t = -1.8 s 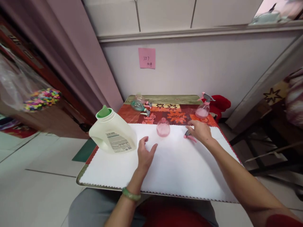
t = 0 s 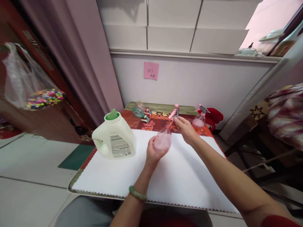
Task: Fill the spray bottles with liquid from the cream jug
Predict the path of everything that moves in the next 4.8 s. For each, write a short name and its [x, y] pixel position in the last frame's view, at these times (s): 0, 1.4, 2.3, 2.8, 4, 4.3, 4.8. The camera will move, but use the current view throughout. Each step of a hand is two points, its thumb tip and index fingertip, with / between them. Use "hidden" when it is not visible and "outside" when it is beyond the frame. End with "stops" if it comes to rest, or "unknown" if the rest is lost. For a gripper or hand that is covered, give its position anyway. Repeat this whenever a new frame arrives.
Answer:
pink translucent bottle: [162, 141] [148, 173] [152, 170] stops
pink and grey spray head: [175, 113] [162, 129] [168, 131] [169, 131] [171, 131] stops
left hand: [167, 149]/[158, 137] [162, 171]/[138, 173] [138, 158]/[156, 156] [139, 157]/[158, 158] [139, 156]/[156, 156] [138, 157]/[155, 157] [134, 163]/[149, 159]
right hand: [173, 118]/[172, 120] [159, 132]/[157, 140] [167, 136]/[161, 139] [167, 136]/[163, 139] [173, 135]/[164, 140] stops

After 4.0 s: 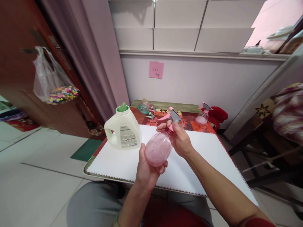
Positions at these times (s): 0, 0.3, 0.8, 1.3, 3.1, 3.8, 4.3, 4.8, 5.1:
pink and grey spray head: [174, 116] [174, 116] [175, 116] [177, 115] [181, 114] [177, 114] [180, 115] [179, 115] [181, 116]
left hand: [145, 142]/[160, 144] [145, 143]/[159, 144] [142, 145]/[154, 145] [152, 156]/[144, 144] [168, 154]/[147, 140] [148, 144]/[166, 144] [163, 153]/[151, 137] unknown

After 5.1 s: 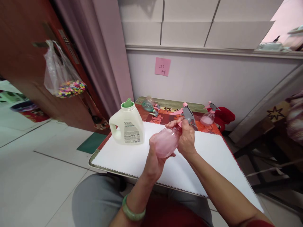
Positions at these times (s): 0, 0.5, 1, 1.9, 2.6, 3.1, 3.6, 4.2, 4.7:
pink translucent bottle: [165, 143] [163, 141] [167, 142] [167, 141] [167, 135] [209, 127] [211, 129] stops
pink and grey spray head: [187, 114] [184, 113] [184, 113] [187, 113] [182, 111] [220, 111] [218, 111] stops
left hand: [157, 141]/[160, 134] [173, 151]/[152, 138] [158, 136]/[167, 136] [155, 136]/[166, 137] unknown
right hand: [184, 119]/[177, 124] [181, 116]/[174, 122] [181, 119]/[174, 124] [183, 119]/[175, 124] [163, 146]/[172, 131] [203, 128]/[215, 126] [212, 128]/[224, 128] [178, 114]/[179, 113] [151, 111]/[155, 111]

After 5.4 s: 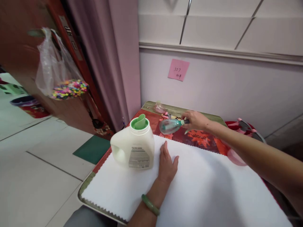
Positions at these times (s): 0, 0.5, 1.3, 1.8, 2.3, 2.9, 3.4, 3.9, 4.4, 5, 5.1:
green translucent bottle: [169, 126] [184, 137] [191, 134] [192, 135] [192, 135] [191, 137] [182, 135] [185, 132] [188, 139] [192, 144] [189, 145]
green and grey spray head: [186, 122] [194, 123] [211, 126] [214, 130] [215, 130] [215, 130] [271, 141] [202, 136] [201, 139] stops
left hand: [176, 157]/[167, 141] [175, 132]/[181, 133] unknown
right hand: [184, 125]/[182, 121] [195, 128]/[191, 125] [205, 123]/[201, 124] [205, 123]/[200, 126] [207, 121]/[199, 126] [207, 121]/[201, 126] [263, 124]/[245, 129] [205, 138]/[208, 137] [210, 128]/[214, 127] [222, 122]/[218, 122] [223, 122]/[219, 121]

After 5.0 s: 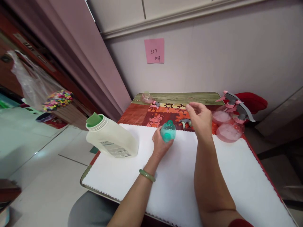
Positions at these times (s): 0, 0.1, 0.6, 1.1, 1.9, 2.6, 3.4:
cream jug with green spout: [112, 137] [112, 137] [112, 137] [112, 137] [114, 141] [127, 139] [108, 147]
left hand: [173, 139]/[163, 127] [172, 140]/[162, 128] [160, 165]/[156, 149] [163, 178]/[155, 154] [163, 177]/[154, 155] [108, 171]/[114, 169] [105, 167]/[99, 157]
right hand: [187, 105]/[188, 104] [187, 104]/[188, 103] [182, 108]/[184, 99] [130, 142]/[138, 129] [92, 141]/[105, 124] [126, 133]/[138, 122] [151, 127]/[148, 123]

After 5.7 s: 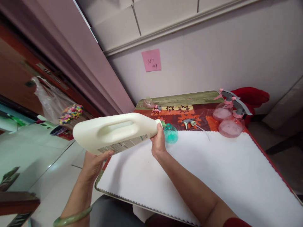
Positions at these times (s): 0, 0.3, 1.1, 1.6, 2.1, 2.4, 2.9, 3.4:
cream jug with green spout: [117, 134] [116, 133] [116, 132] [113, 133] [110, 134] [109, 134] stops
left hand: [114, 151]/[108, 137] [114, 151]/[107, 135] [113, 149]/[108, 135] [110, 151]/[104, 136] [108, 152]/[102, 138] [107, 153]/[100, 135] stops

